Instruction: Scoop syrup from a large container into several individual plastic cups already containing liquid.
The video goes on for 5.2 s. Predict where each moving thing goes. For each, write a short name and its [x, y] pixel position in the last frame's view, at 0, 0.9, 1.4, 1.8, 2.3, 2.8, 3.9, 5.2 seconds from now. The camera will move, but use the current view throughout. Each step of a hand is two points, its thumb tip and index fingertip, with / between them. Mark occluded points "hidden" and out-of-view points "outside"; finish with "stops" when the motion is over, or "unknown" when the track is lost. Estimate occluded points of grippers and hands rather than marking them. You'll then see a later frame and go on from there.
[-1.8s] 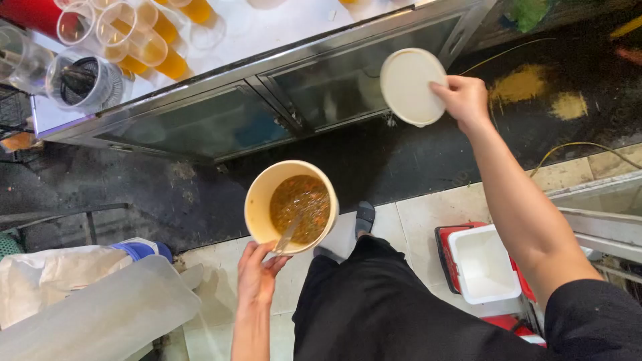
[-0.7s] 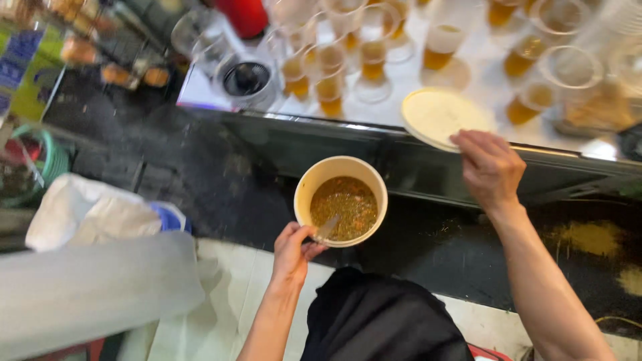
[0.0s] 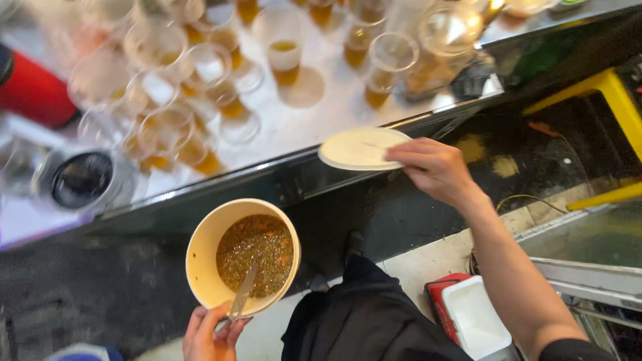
cream plastic syrup tub: [244, 258] [313, 130] [330, 119] [330, 116] [325, 113] [327, 116] [329, 115] [332, 122]
round white plastic lid: [365, 149] [507, 67] stops
long-handled metal ladle: [245, 288] [304, 162] [319, 150] [314, 136] [322, 104] [333, 96] [349, 96] [358, 75]
left hand: [221, 308]/[220, 303] [282, 164]/[279, 158] [301, 150]/[297, 152] [298, 137]/[295, 143] [295, 134]/[292, 141] [292, 144]/[286, 148] [290, 121]/[279, 100] [297, 119]/[285, 99]
right hand: [405, 163]/[389, 154] [489, 96]/[477, 86] [527, 86]/[530, 71] [340, 128]/[316, 124] [321, 105]/[314, 98] [331, 104]/[316, 104] [353, 101]/[348, 99] [359, 93]/[351, 87]

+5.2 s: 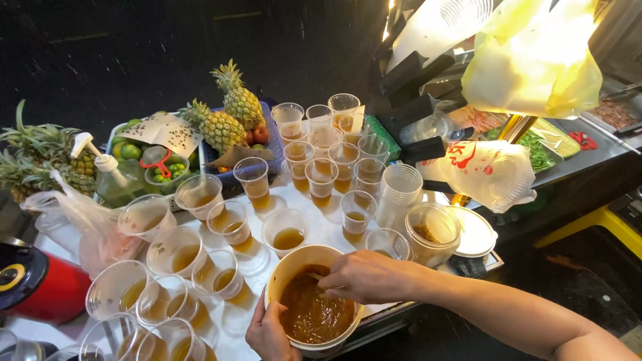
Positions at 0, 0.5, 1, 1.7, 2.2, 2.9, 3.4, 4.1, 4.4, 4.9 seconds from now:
cream plastic syrup tub: [314, 301] [318, 285] [310, 288] [310, 287] [298, 310] [287, 313] [282, 310] [284, 310] [281, 311] [275, 303]
long-handled metal ladle: [321, 280] [317, 285] [313, 283] [322, 292] [307, 296] [316, 286] [311, 286] [310, 274] [307, 268] [306, 261]
left hand: [280, 305]/[270, 283] [282, 297]/[273, 277] [276, 297]/[270, 317] [271, 302]/[265, 329] [261, 339]/outside [249, 344]/outside [249, 346]/outside [254, 346]/outside [249, 341]/outside [249, 332]/[247, 358]
right hand: [323, 300]/[317, 289] [330, 297]/[318, 287] [326, 293]/[316, 283] [355, 294]/[321, 301] [351, 305]/[325, 305] [317, 265]/[318, 275] [319, 261]/[317, 267] [318, 244]/[317, 254] [316, 233]/[316, 245] [316, 223]/[315, 235]

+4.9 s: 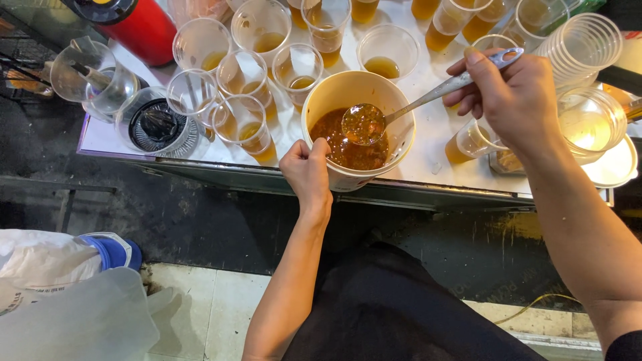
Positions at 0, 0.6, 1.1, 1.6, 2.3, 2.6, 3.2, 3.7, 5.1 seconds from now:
cream plastic syrup tub: [358, 130] [350, 125] [347, 124] [352, 124] [353, 126] [358, 127] [351, 154] [312, 171] [285, 172]
long-handled metal ladle: [423, 99] [432, 76] [464, 9] [435, 51] [461, 40] [390, 108] [373, 115] [326, 144] [327, 103]
left hand: [322, 144]/[314, 164] [319, 141]/[311, 163] [316, 145]/[308, 165] [319, 143]/[311, 168] [309, 130]/[305, 145] [314, 137]/[307, 157] [307, 174]/[299, 197] [273, 200]/[272, 224] [239, 204]/[229, 223]
right hand: [471, 54]/[453, 72] [488, 22]/[465, 45] outside [445, 94]/[441, 79] [539, 16]/[506, 34] [416, 127]/[406, 116] [399, 80]/[389, 91] [352, 139]/[341, 134] [350, 30]/[344, 58]

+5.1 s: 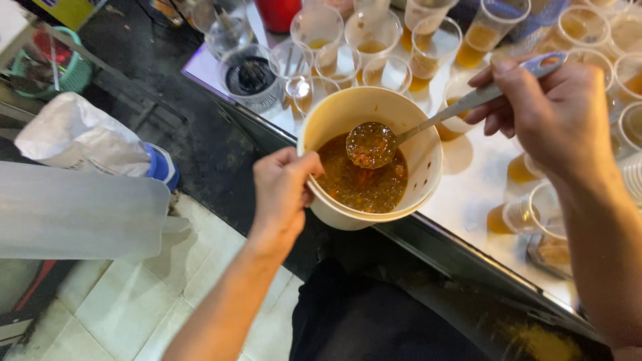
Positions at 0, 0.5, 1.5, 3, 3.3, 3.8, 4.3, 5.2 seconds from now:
cream plastic syrup tub: [368, 157] [253, 111] [230, 55] [237, 59] [235, 60] [233, 61] [237, 51] [242, 12]
long-handled metal ladle: [441, 115] [326, 32] outside outside [255, 57] [265, 25] [287, 5] outside
left hand: [316, 164]/[302, 174] [188, 111]/[183, 121] [188, 56]/[178, 70] [199, 63]/[179, 71] [197, 66]/[176, 79] [196, 71]/[173, 83] [196, 57]/[174, 69] [192, 6]/[176, 14]
right hand: [502, 62]/[479, 84] outside outside outside [279, 72]/[273, 63] outside outside outside

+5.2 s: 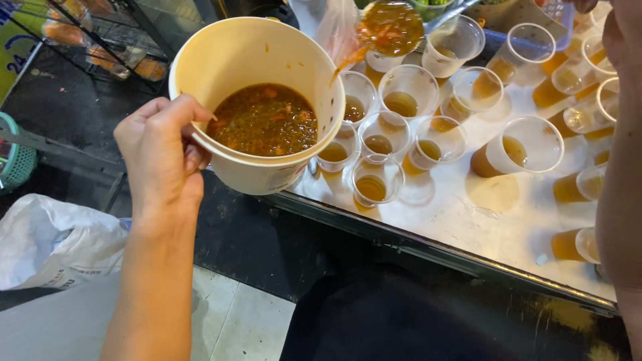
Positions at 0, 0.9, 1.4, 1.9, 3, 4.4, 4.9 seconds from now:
cream plastic syrup tub: [258, 104] [259, 117] [277, 139] [286, 149] [273, 134] [248, 119] [256, 130]
long-handled metal ladle: [441, 18] [467, 85] [407, 70] [328, 140] [347, 80] [411, 36] outside
left hand: [198, 108]/[182, 124] [204, 128]/[188, 142] [222, 147]/[206, 160] [233, 157]/[211, 177] [214, 136]/[196, 153] [196, 125]/[180, 141] [204, 135]/[188, 149]
right hand: outside/[570, 24] [503, 84]/[494, 85] [529, 52]/[499, 67] [350, 136]/[345, 133] outside/[407, 16] [422, 64]/[420, 53] outside

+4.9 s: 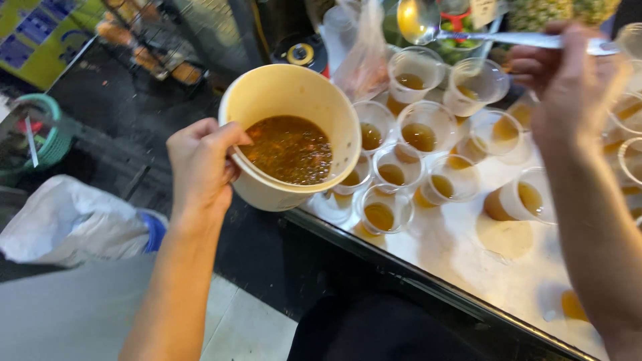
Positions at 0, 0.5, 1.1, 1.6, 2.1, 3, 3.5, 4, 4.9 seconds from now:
cream plastic syrup tub: [289, 136] [304, 153] [307, 157] [311, 159] [336, 126] [455, 61] [395, 48] [352, 66] [396, 169]
long-handled metal ladle: [487, 37] [357, 147] [383, 147] [392, 124] [415, 96] outside [618, 28] [554, 70] [641, 73]
left hand: [240, 134]/[223, 146] [254, 153]/[234, 168] [256, 156]/[236, 172] [258, 156]/[241, 171] [269, 112]/[250, 127] [406, 16]/[389, 31] [345, 25]/[327, 31] [289, 54]/[276, 54] [330, 148]/[311, 148]
right hand: [567, 35]/[549, 44] [392, 166]/[379, 154] [415, 106]/[404, 118] [442, 63]/[424, 86] outside/[488, 35] outside outside [559, 92]/[562, 84] outside

